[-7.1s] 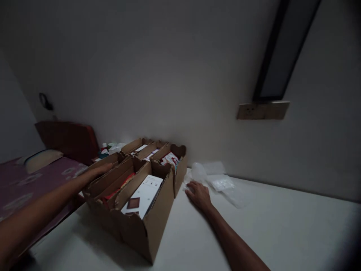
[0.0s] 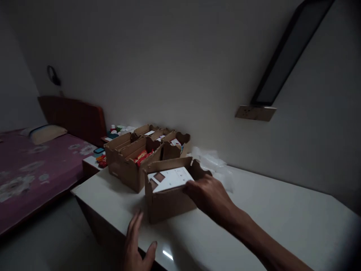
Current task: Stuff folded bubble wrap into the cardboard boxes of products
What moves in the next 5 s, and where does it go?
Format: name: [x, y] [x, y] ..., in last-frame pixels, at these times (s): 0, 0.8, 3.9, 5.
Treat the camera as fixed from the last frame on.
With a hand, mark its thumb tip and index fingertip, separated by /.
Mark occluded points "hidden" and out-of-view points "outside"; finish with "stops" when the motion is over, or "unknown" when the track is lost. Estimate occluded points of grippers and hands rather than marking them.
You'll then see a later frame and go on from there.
cardboard box with white carton: [172, 188] [216, 194] hidden [210, 188]
bubble wrap sheet: hidden hidden [264, 190] [360, 227]
left hand: [147, 236]/[142, 214] [193, 208]/[191, 196] unknown
right hand: [187, 184]/[189, 190] [240, 227]/[241, 221] [254, 196]/[250, 198] [265, 214]/[258, 214]

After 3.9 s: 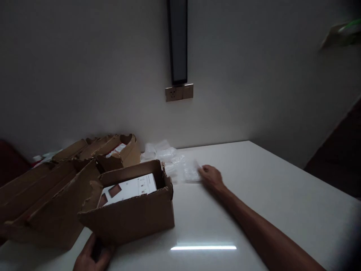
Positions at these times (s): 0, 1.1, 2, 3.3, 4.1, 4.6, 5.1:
cardboard box with white carton: hidden [155, 187] [166, 167] stops
bubble wrap sheet: hidden [199, 177] [209, 204] hidden [194, 255] [186, 264] outside
bubble wrap sheet: [187, 171] [247, 184] stops
right hand: [201, 168]/[199, 171] [210, 182]/[207, 184] [209, 204]/[207, 195] [221, 235]/[213, 216] outside outside outside

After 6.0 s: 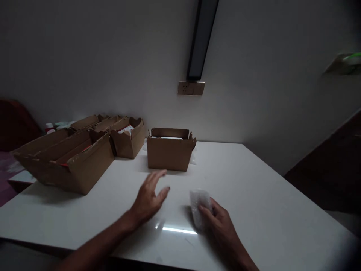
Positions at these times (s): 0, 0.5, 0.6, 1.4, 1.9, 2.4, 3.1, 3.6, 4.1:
cardboard box with white carton: [170, 150] [173, 158] [172, 174] [158, 215] [165, 210] [171, 204] [165, 201] [216, 207] [219, 205]
bubble wrap sheet: [200, 207] [223, 206] [242, 206] [178, 166] [205, 183] [201, 193] [200, 198] [254, 210] [262, 216]
left hand: [167, 186]/[168, 172] [159, 158]/[164, 159] [154, 172]/[160, 175] [163, 175]/[170, 170] [168, 208]/[163, 203] [159, 210]/[153, 210] [111, 224]/[113, 199] [174, 207]/[175, 186] [182, 197]/[182, 191]
right hand: [199, 205]/[195, 206] [222, 202]/[221, 201] [237, 200]/[241, 206] [182, 169]/[185, 152] [208, 173]/[208, 171] [198, 186]/[201, 192] [232, 233]/[228, 213] [237, 238]/[239, 234] unknown

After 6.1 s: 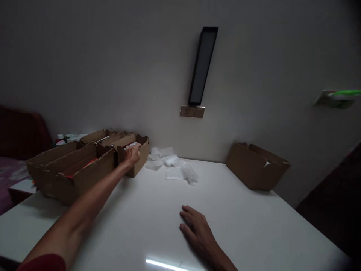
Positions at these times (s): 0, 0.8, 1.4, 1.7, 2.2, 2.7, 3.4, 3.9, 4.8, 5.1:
cardboard box with snack bag: [134, 154] [143, 199] [155, 182] [157, 182] stops
bubble wrap sheet: [190, 174] [190, 174] [190, 173] [201, 183] [221, 266] [228, 262] [219, 254] [212, 245] [202, 269] [198, 255]
left hand: [136, 152]/[142, 147] [122, 225]/[116, 204] [144, 201]/[136, 189] [144, 200]/[137, 187] [141, 219]/[138, 198] [198, 209]/[205, 205] outside/[208, 255] [201, 266]/[201, 233] outside/[199, 260] [188, 253]/[189, 234]
right hand: [182, 224]/[180, 213] [179, 231]/[173, 206] [195, 173]/[196, 169] [207, 175]/[207, 176] [215, 226]/[218, 231] [232, 245]/[227, 242] outside outside outside outside/[201, 267]

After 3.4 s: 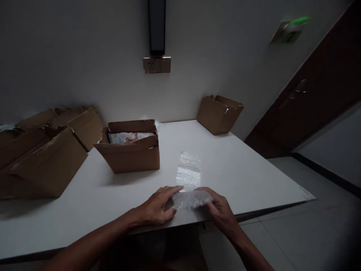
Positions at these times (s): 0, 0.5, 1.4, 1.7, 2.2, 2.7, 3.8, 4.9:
cardboard box with snack bag: [130, 148] [130, 148] [130, 148] [130, 148] [130, 148] [132, 147] [119, 172] [183, 175]
bubble wrap sheet: [189, 183] [184, 180] [176, 195] [173, 189] [170, 206] [183, 183] hidden [171, 172]
left hand: [170, 205]/[182, 186] [177, 194]/[177, 175] [169, 202]/[175, 191] [167, 190]/[168, 178] [171, 208]/[170, 183] [114, 150]/[121, 149] [101, 191]/[105, 188] [145, 185]/[149, 170]
right hand: [199, 194]/[192, 194] [193, 202]/[188, 196] [190, 205]/[187, 195] [185, 202]/[177, 195] [180, 208]/[176, 184] [196, 180]/[194, 173] [127, 168]/[127, 168] [206, 198]/[208, 177]

